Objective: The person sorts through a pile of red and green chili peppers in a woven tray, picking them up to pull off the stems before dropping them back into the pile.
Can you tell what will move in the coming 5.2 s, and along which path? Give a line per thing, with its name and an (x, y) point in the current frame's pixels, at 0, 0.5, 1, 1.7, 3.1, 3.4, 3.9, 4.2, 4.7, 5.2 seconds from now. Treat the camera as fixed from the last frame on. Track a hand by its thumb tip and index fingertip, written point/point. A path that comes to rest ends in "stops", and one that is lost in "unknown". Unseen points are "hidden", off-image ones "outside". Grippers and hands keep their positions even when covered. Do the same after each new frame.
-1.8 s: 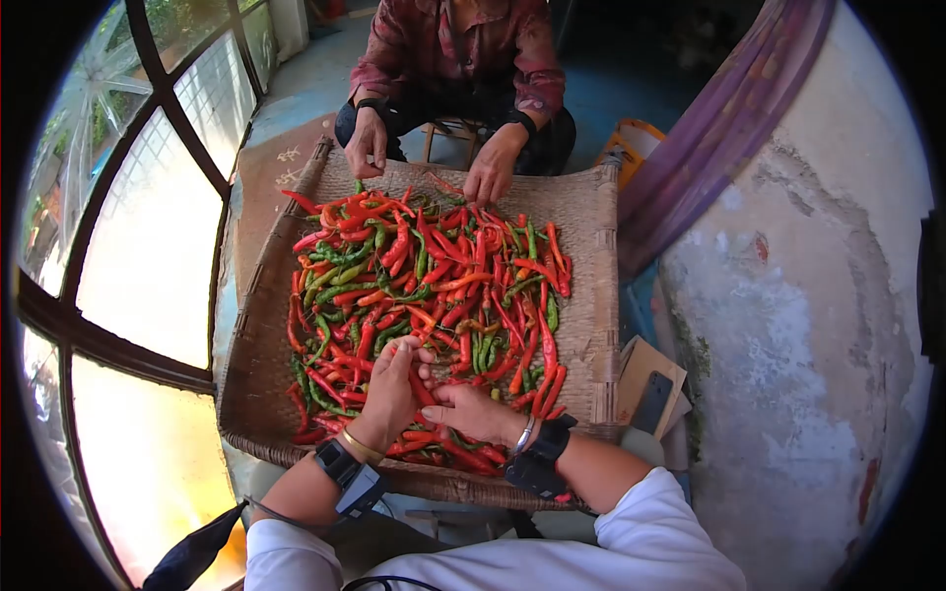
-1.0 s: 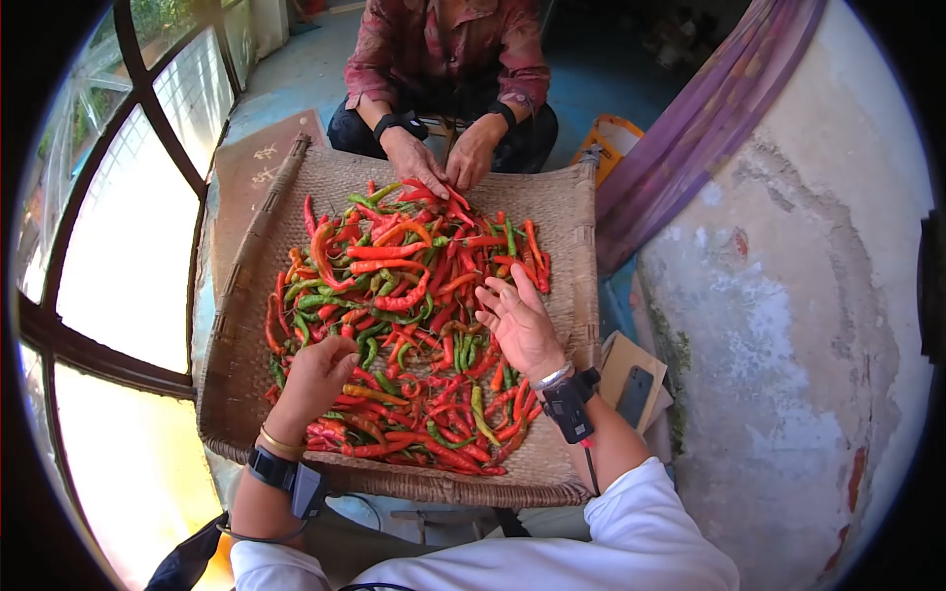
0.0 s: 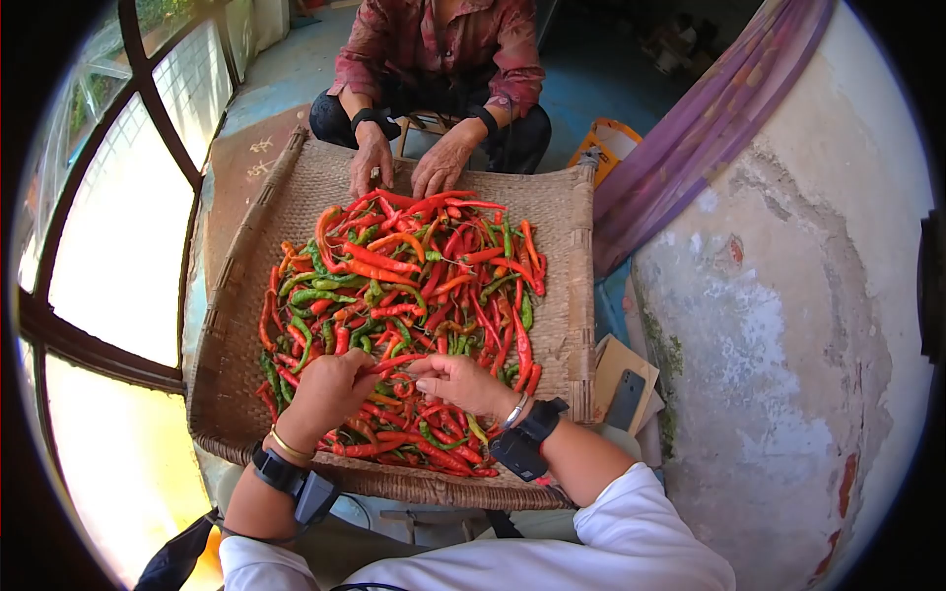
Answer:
red chili pepper: (396, 362) (422, 376) hidden hidden hidden hidden hidden hidden hidden hidden
green chili pepper: hidden hidden hidden hidden (414, 357) (416, 370) (421, 397) (421, 367) (508, 256) (491, 262)
left hand: (376, 382)/(366, 369) (409, 410)/(401, 397) (372, 372)/(367, 353) (379, 290)/(392, 251) (358, 399)/(374, 357) (382, 431)/(388, 389) (405, 391)/(428, 359) (409, 386)/(403, 369) (408, 388)/(398, 376) (390, 394)/(383, 384)
right hand: (417, 380)/(408, 373) (431, 360)/(423, 371) (500, 297)/(483, 293) (451, 337)/(437, 340) (422, 378)/(422, 353) (414, 396)/(415, 390) (427, 374)/(422, 381) (422, 376)/(412, 357) (532, 274)/(514, 266) (432, 369)/(424, 366)

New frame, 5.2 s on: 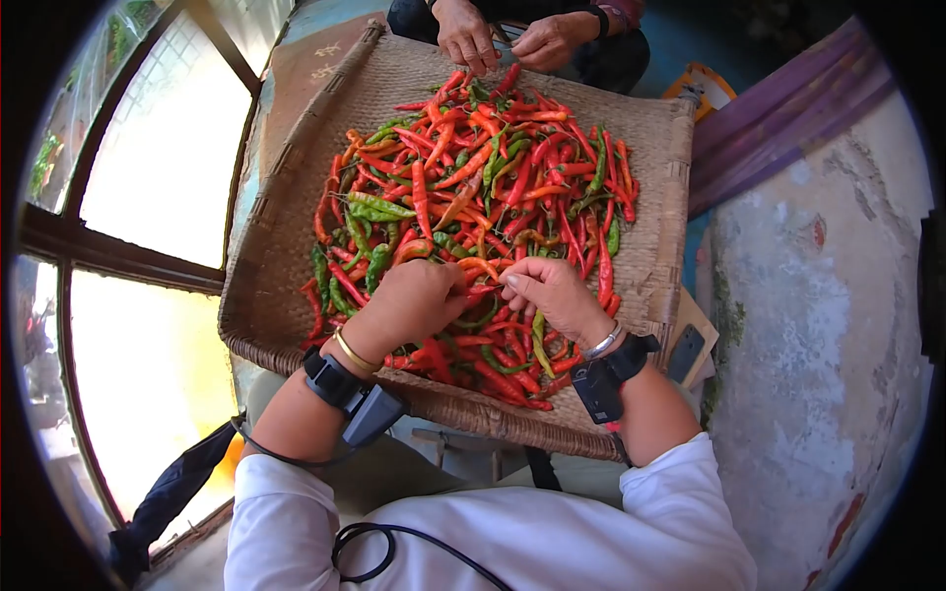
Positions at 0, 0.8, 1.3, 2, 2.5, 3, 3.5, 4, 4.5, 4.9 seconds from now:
long red chili pepper: hidden hidden hidden (539, 246) (627, 170) stops
red chili pepper: hidden hidden hidden hidden hidden (507, 294) (508, 314) (607, 144) (600, 118) (600, 118)
left hand: (457, 303)/(450, 291) (451, 230)/(455, 232) (464, 316)/(455, 305) (491, 317)/(483, 304) (480, 349)/(465, 324) (490, 324)/(489, 299) (504, 341)/(489, 326) (478, 320)/(472, 305) (484, 328)/(474, 312) (497, 330)/(495, 309)
right hand: (511, 279)/(500, 275) (546, 242)/(532, 245) (515, 273)/(504, 282) (578, 222)/(571, 227) (505, 381)/(506, 366) (515, 311)/(512, 309) (522, 282)/(523, 301) (632, 206)/(618, 189) (498, 309)/(493, 289) (503, 320)/(494, 292)

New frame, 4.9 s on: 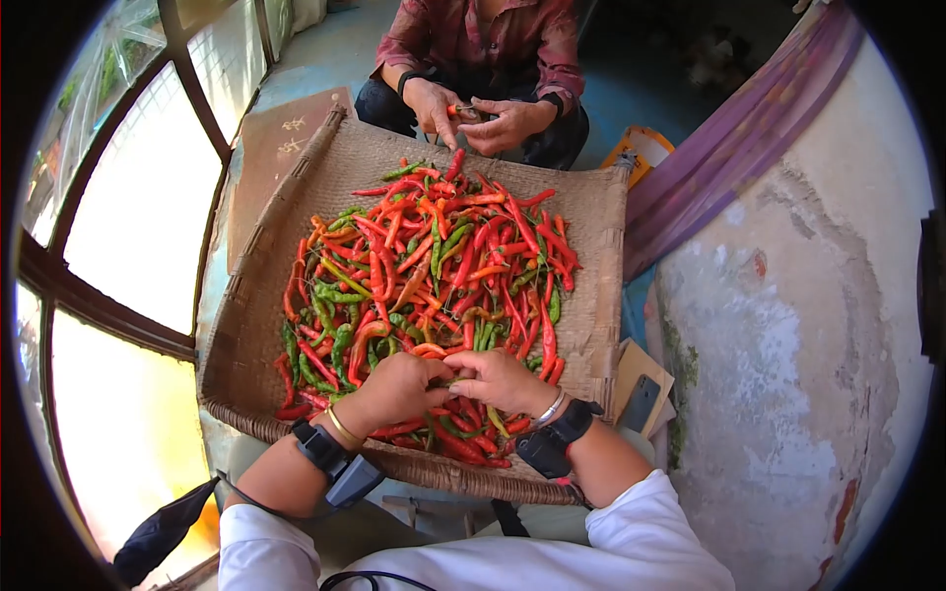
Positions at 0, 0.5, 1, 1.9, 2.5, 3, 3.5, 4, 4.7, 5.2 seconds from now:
orange-red chili pepper: hidden hidden hidden hidden hidden (445, 332) (462, 357) (566, 250) (568, 259) (568, 259)
left hand: (449, 396)/(447, 378) (384, 335)/(383, 322) (393, 340)/(394, 333) (424, 379)/(423, 351) (423, 378)/(414, 370) (432, 348)/(426, 346) (460, 390)/(449, 380) (384, 351)/(381, 333) (350, 350)/(349, 336) (427, 377)/(435, 340)
right hand: (454, 388)/(445, 363) (555, 277)/(546, 267) (474, 341)/(464, 339) (555, 274)/(541, 257) (462, 348)/(452, 345) (469, 337)/(467, 322) (468, 337)/(460, 351) (543, 288)/(517, 283) (499, 318)/(481, 318) (442, 371)/(430, 358)

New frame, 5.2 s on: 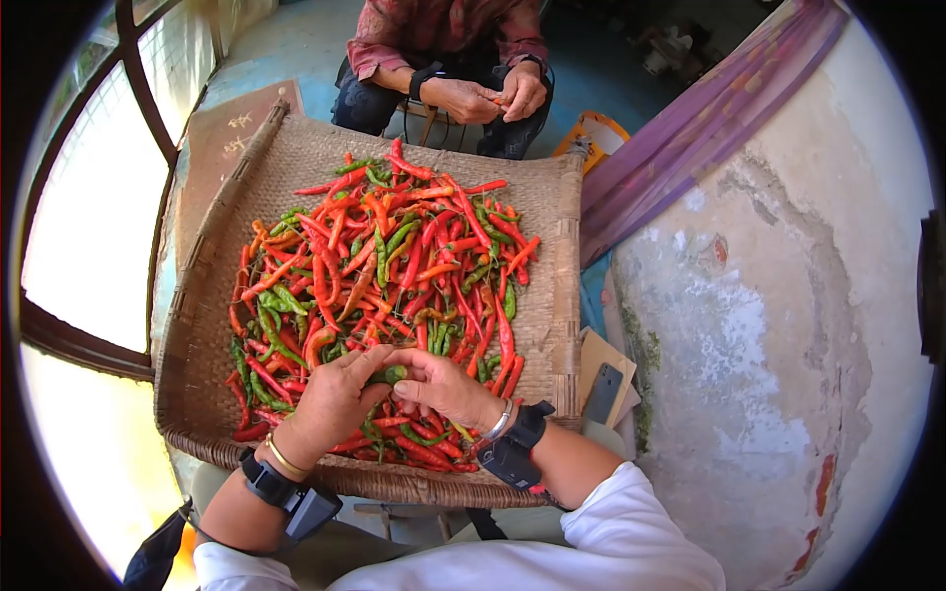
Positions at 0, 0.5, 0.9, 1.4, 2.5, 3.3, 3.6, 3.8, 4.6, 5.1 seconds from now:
long green chili pepper: (390, 374) (429, 326) (499, 317) stops
brownish-orange chili pepper: hidden hidden hidden hidden hidden (387, 369) (401, 406) (410, 415) (478, 252) (478, 252)
left hand: (382, 390)/(387, 351) (389, 393)/(394, 344) (364, 378)/(370, 352) (347, 355)/(349, 346) (379, 359)/(379, 344) (391, 383)/(388, 358) (400, 389)/(392, 342) (402, 396)/(398, 349) (382, 354)/(383, 350) (375, 343)/(376, 345)
right hand: (397, 383)/(383, 368) (467, 306)/(452, 302) (484, 297)/(461, 294) (429, 343)/(414, 343) (440, 325)/(435, 334) (401, 371)/(398, 357) (400, 372)/(393, 373) (399, 377)/(397, 381) (425, 345)/(414, 331) (400, 385)/(396, 388)

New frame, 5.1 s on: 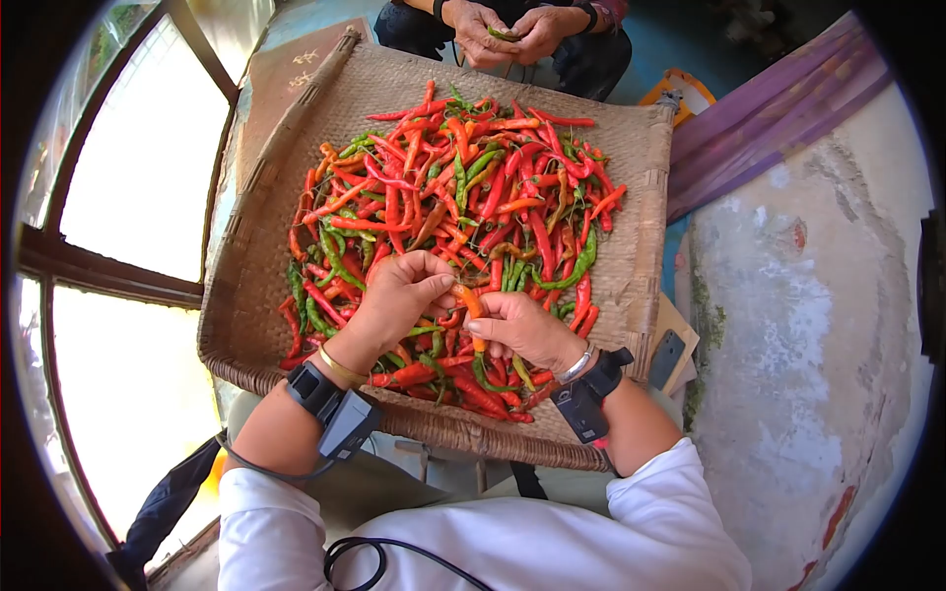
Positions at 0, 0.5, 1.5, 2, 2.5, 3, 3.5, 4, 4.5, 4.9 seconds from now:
orange chili pepper: (471, 312) (520, 206) (567, 179) hidden hidden hidden hidden hidden hidden hidden
pale orange chili pepper: hidden hidden hidden hidden hidden (470, 280) (569, 192) hidden hidden hidden
left hand: (448, 274)/(449, 277) (423, 290)/(428, 275) (454, 328)/(458, 316) (405, 291)/(410, 267) (433, 300)/(438, 265) (479, 354)/(490, 339) (423, 265)/(416, 251) (430, 271)/(435, 217) (436, 264)/(445, 230) (437, 265)/(433, 257)
right hand: (470, 323)/(465, 326) (580, 226)/(562, 218) (463, 341)/(472, 346) (585, 219)/(563, 213) (498, 284)/(485, 281) (475, 301)/(468, 310) (597, 215)/(566, 206) (505, 273)/(488, 272) (492, 287)/(479, 287) (489, 291)/(476, 291)

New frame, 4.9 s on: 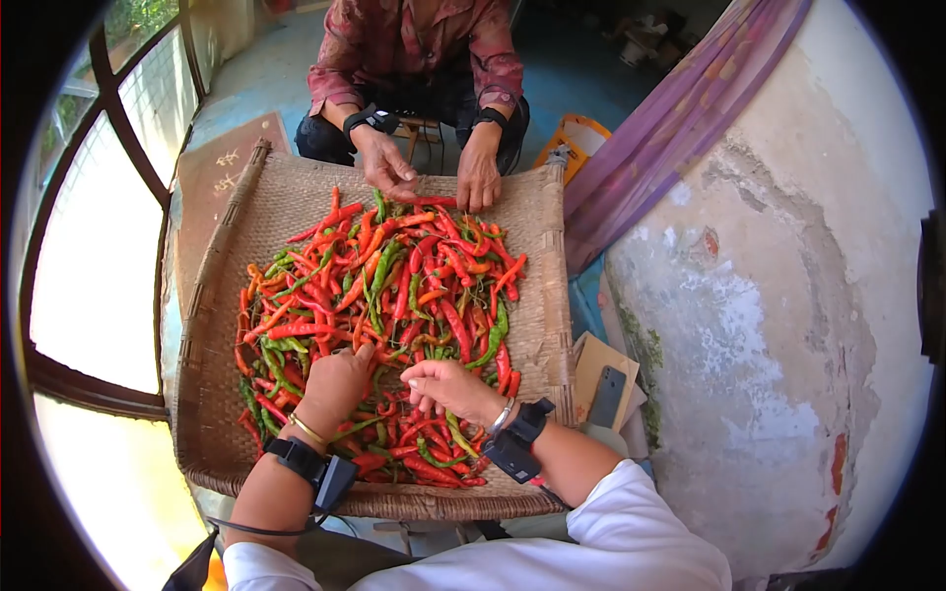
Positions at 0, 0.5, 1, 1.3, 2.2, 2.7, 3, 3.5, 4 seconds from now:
small orange-red chili pepper: hidden (396, 413) (416, 351) hidden hidden hidden hidden hidden hidden
slender red chili pepper: hidden hidden hidden hidden hidden hidden hidden (328, 359) (366, 368)
left hand: (365, 365)/(360, 358) (393, 428)/(377, 424) (358, 395)/(361, 374) (389, 413)/(383, 401) (402, 425)/(391, 422) (309, 373)/(297, 354) (284, 365)/(273, 331) (312, 386)/(297, 380) (351, 400)/(335, 401)
right hand: (412, 382)/(403, 382) (397, 422)/(386, 404) (438, 362)/(437, 358) (433, 358)/(420, 343) (429, 365)/(420, 369) (450, 339)/(433, 336) (438, 352)/(423, 352) (430, 360)/(417, 358) (408, 385)/(396, 368)

